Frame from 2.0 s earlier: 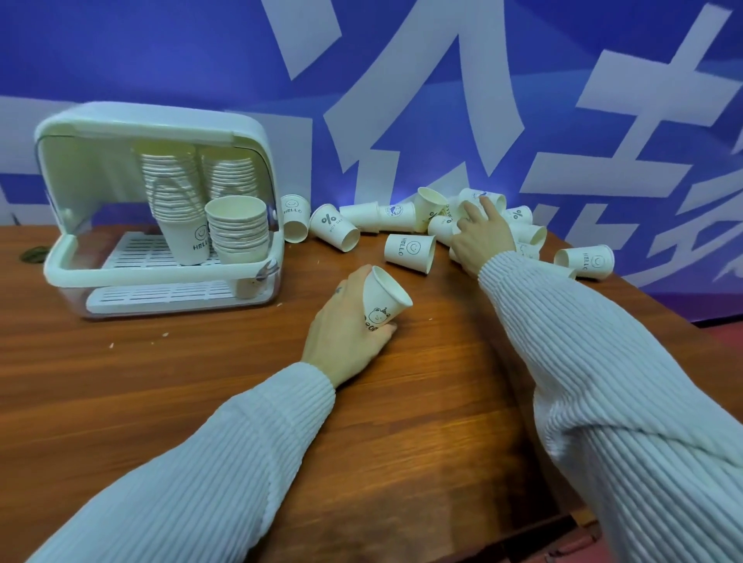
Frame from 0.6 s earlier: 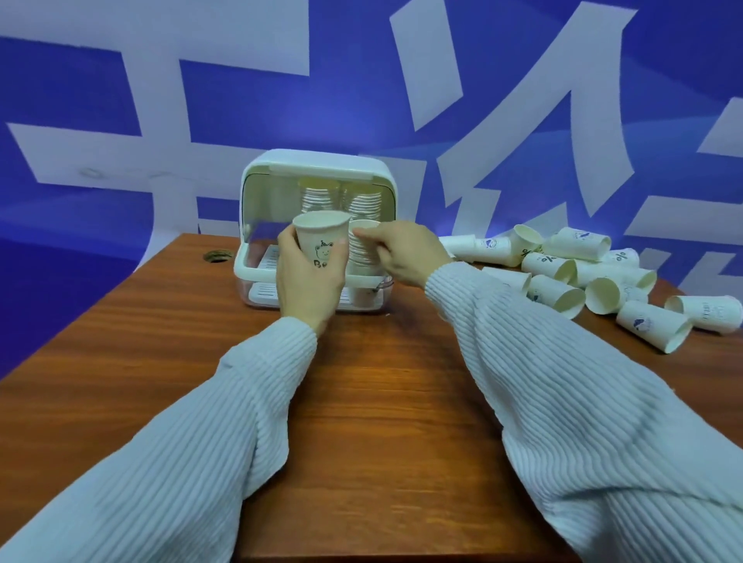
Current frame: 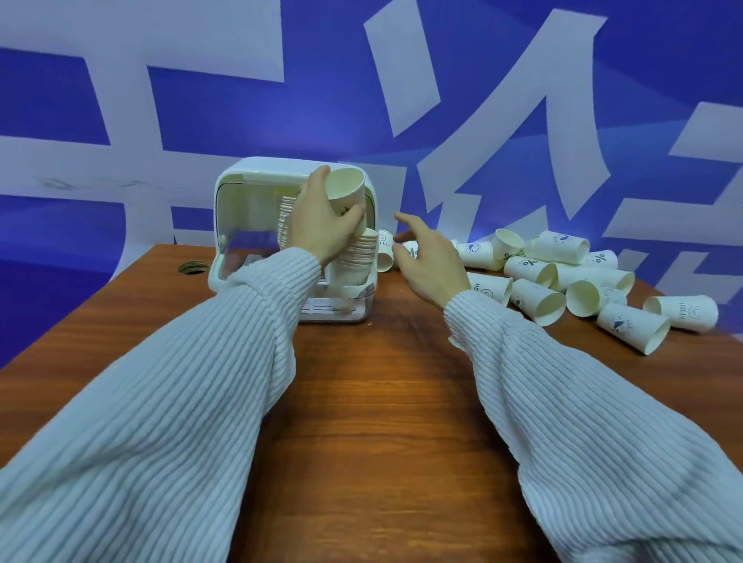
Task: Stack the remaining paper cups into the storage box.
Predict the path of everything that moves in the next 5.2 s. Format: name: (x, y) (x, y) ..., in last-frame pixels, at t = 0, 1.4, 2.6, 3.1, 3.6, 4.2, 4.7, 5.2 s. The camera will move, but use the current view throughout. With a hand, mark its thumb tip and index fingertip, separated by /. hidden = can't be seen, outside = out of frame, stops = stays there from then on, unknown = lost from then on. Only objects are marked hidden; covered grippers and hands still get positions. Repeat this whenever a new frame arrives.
HELLO smiley paper cup: (490, 289) (458, 300) (311, 256) (291, 234) (351, 200) (352, 215) hidden hidden
white printed paper cup: (537, 301) (537, 301) (356, 194) (341, 235) hidden hidden hidden hidden
left hand: (359, 204)/(327, 167) (444, 345)/(426, 283) (327, 260)/(293, 239) (305, 240)/(261, 217) (364, 210)/(324, 155) (369, 222)/(339, 205) (366, 222)/(343, 199) (546, 351)/(526, 321)
right hand: (397, 243)/(396, 215) (480, 300)/(470, 300) (381, 206)/(364, 191) (359, 246)/(336, 239) (388, 239)/(387, 217) (404, 247)/(407, 224) (439, 271)/(441, 252) (622, 325)/(626, 311)

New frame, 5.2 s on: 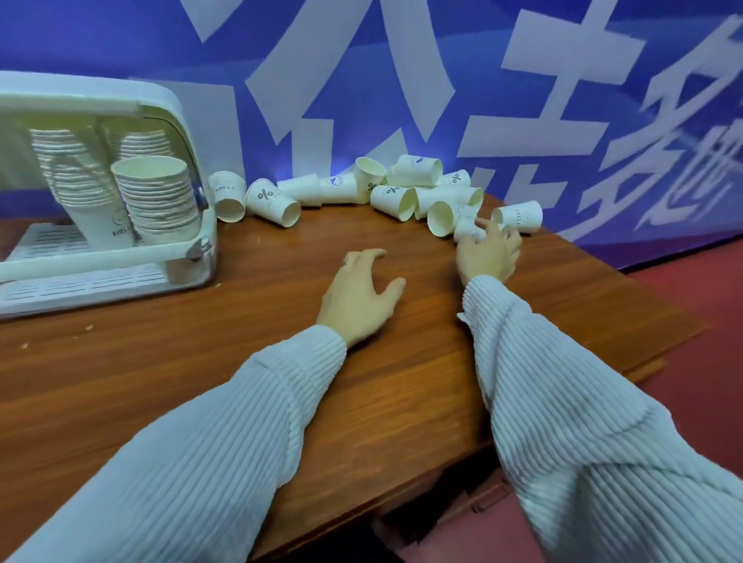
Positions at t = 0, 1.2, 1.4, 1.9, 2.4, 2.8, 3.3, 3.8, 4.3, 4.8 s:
paper cup with blue logo: (470, 233) (390, 265) (389, 267) (366, 266) (307, 258) (56, 201) outside (41, 86) (122, 161) hidden
white paper cup with black print: hidden (466, 229) (465, 241) (443, 258) (390, 239) (180, 106) (148, 146) hidden hidden hidden
stack of nested paper cups: (160, 209) (160, 209) (160, 209) (160, 209) (160, 209) (160, 209) (160, 209) (160, 209) (161, 210) (50, 173)
left hand: (401, 275)/(383, 249) (401, 290)/(377, 243) (400, 289)/(372, 243) (389, 275)/(353, 245) (342, 267)/(308, 236) (146, 216)/(78, 191) (90, 171)/outside (117, 112)/(38, 58) (171, 167)/(138, 147) (91, 179)/outside
right hand: (469, 237)/(472, 223) (453, 253)/(467, 247) (468, 252)/(478, 248) (473, 259)/(461, 251) (421, 242)/(420, 234) (229, 94)/(223, 80) (167, 129)/(154, 128) (171, 154)/(154, 165) (190, 181)/(165, 180) (173, 188)/(173, 184)

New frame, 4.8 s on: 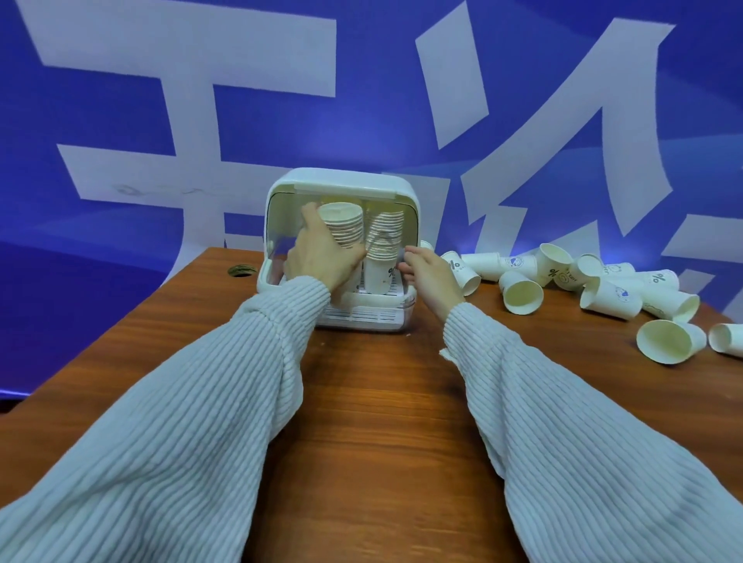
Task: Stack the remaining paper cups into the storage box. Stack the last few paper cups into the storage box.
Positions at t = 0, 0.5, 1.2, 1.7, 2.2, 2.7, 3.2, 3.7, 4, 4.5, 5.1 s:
stack of nested paper cups: (342, 238) (306, 230) (317, 225) (308, 242) stops
paper cup with percent sign: (520, 291) (520, 291) (520, 291) (520, 291) (481, 315) (445, 311) (406, 303) (362, 294) (346, 286) (353, 284) (348, 280)
paper cup with percent sign: (461, 274) (461, 274) (461, 274) (461, 274) (461, 274) (454, 271) (474, 270) (412, 257) (391, 260) (401, 254) (380, 283)
left hand: (363, 244)/(317, 208) (322, 241)/(281, 214) (329, 233)/(307, 207) (451, 314)/(452, 303) (464, 335)/(446, 292) (452, 331)/(428, 281) unknown
right hand: (406, 256)/(401, 251) (383, 269)/(382, 264) (432, 271)/(427, 264) (473, 304)/(476, 289) (505, 305)/(494, 303) (465, 281)/(469, 268) (469, 283)/(491, 270) (395, 284)/(433, 252) (378, 284)/(404, 258) (383, 271)/(414, 250) (381, 270)/(403, 254)

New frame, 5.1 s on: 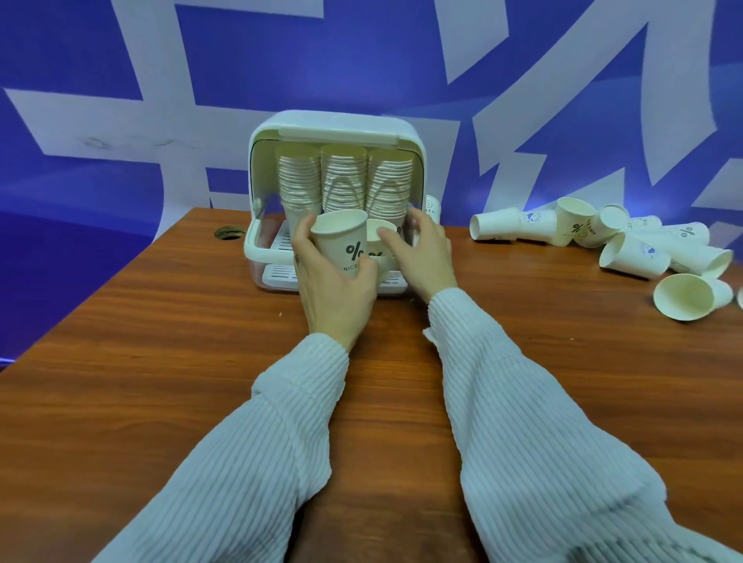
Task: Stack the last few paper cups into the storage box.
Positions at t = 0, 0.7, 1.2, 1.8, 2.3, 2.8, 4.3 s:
paper cup with percent sign: (341, 240) (391, 230) (389, 235) (389, 235) (389, 235) (389, 235) hidden
paper cup with percent sign: (380, 244) (386, 251) (390, 255) (390, 255) hidden hidden hidden
white paper cup: (691, 296) (691, 296) (691, 296) (693, 295) (698, 323) (697, 316) (348, 240)
HELLO smiley paper cup: outside outside outside outside outside outside (391, 225)
left hand: (368, 258)/(314, 215) (402, 221)/(373, 226) (492, 261)/(489, 234) (632, 338)/(620, 301) (714, 355)/(678, 299) (731, 347)/(671, 289) (381, 244)/(332, 232)
right hand: (380, 228)/(405, 210) (428, 238)/(432, 235) (508, 252)/(508, 243) (678, 308)/(692, 303) outside outside (405, 236)/(381, 229)

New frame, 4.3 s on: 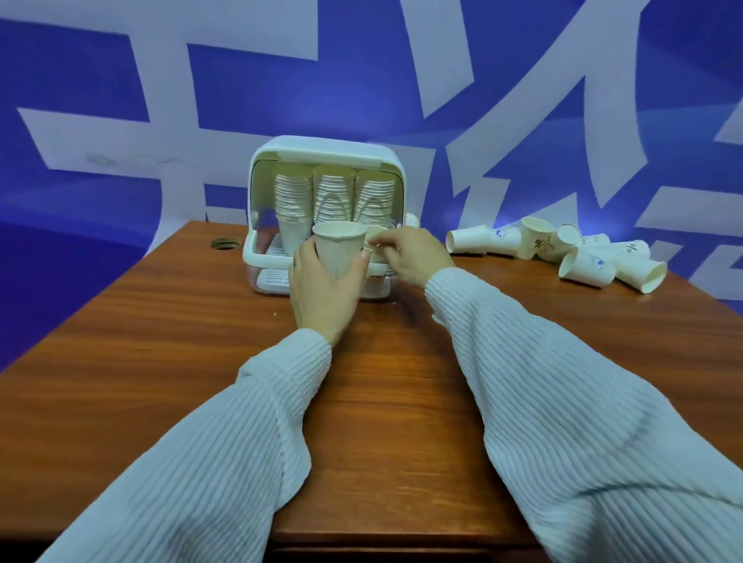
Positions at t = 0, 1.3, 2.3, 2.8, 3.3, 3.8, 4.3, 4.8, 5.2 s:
white paper cup: (339, 246) (372, 233) (376, 233) (376, 233) (376, 233) (376, 233) hidden hidden hidden
HELLO smiley paper cup: (412, 222) (412, 222) (415, 228) (427, 245) (444, 268) (445, 269) (386, 231) (340, 219) (375, 199)
paper cup with blue logo: (468, 240) (468, 240) (468, 240) (468, 240) (466, 239) (462, 242) (417, 180) (377, 232) hidden
left hand: (367, 249)/(324, 240) (385, 243)/(352, 224) (397, 252)/(375, 229) (451, 266)/(436, 253) (462, 285)/(431, 270) (460, 281)/(429, 264) (411, 250)/(374, 234) (364, 235)/(323, 213) (388, 216)/(358, 183)
right hand: (388, 245)/(367, 239) (423, 258)/(443, 240) (409, 238)/(423, 230) unknown

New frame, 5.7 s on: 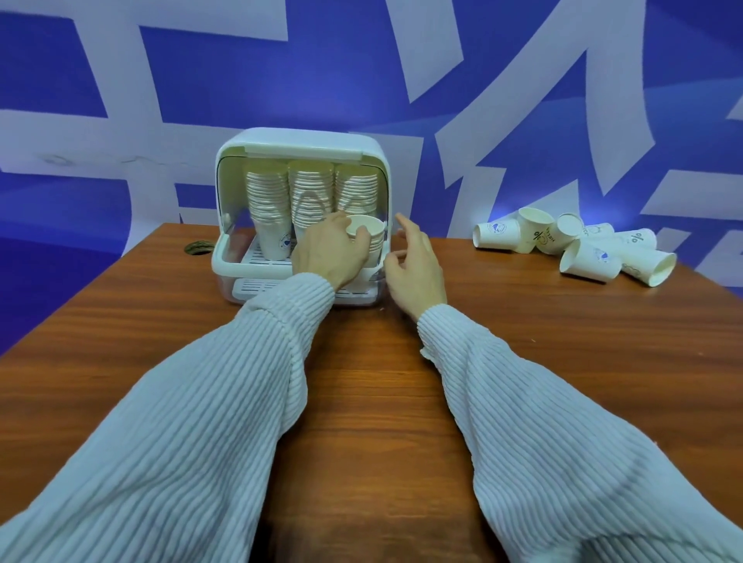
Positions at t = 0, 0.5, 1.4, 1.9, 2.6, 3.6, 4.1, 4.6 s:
paper cup with blue logo: (591, 261) (591, 261) (588, 257) (546, 265) (528, 270) (393, 239) (306, 230) (306, 227)
white printed paper cup: (562, 233) (562, 233) (562, 233) (562, 233) (561, 229) (464, 225) (365, 196) (351, 227)
left hand: (362, 226)/(349, 219) (496, 271)/(493, 249) (553, 285)/(530, 269) (568, 302)/(520, 239) (550, 287)/(502, 233) (426, 228)/(392, 230) (328, 231)/(287, 216) (322, 220)/(280, 209)
right hand: (393, 253)/(398, 214) (502, 273)/(513, 243) (578, 275)/(611, 237) (545, 263)/(557, 256) (565, 237)/(572, 210) (453, 241)/(482, 203) (360, 215)/(380, 162) (342, 227)/(343, 198)

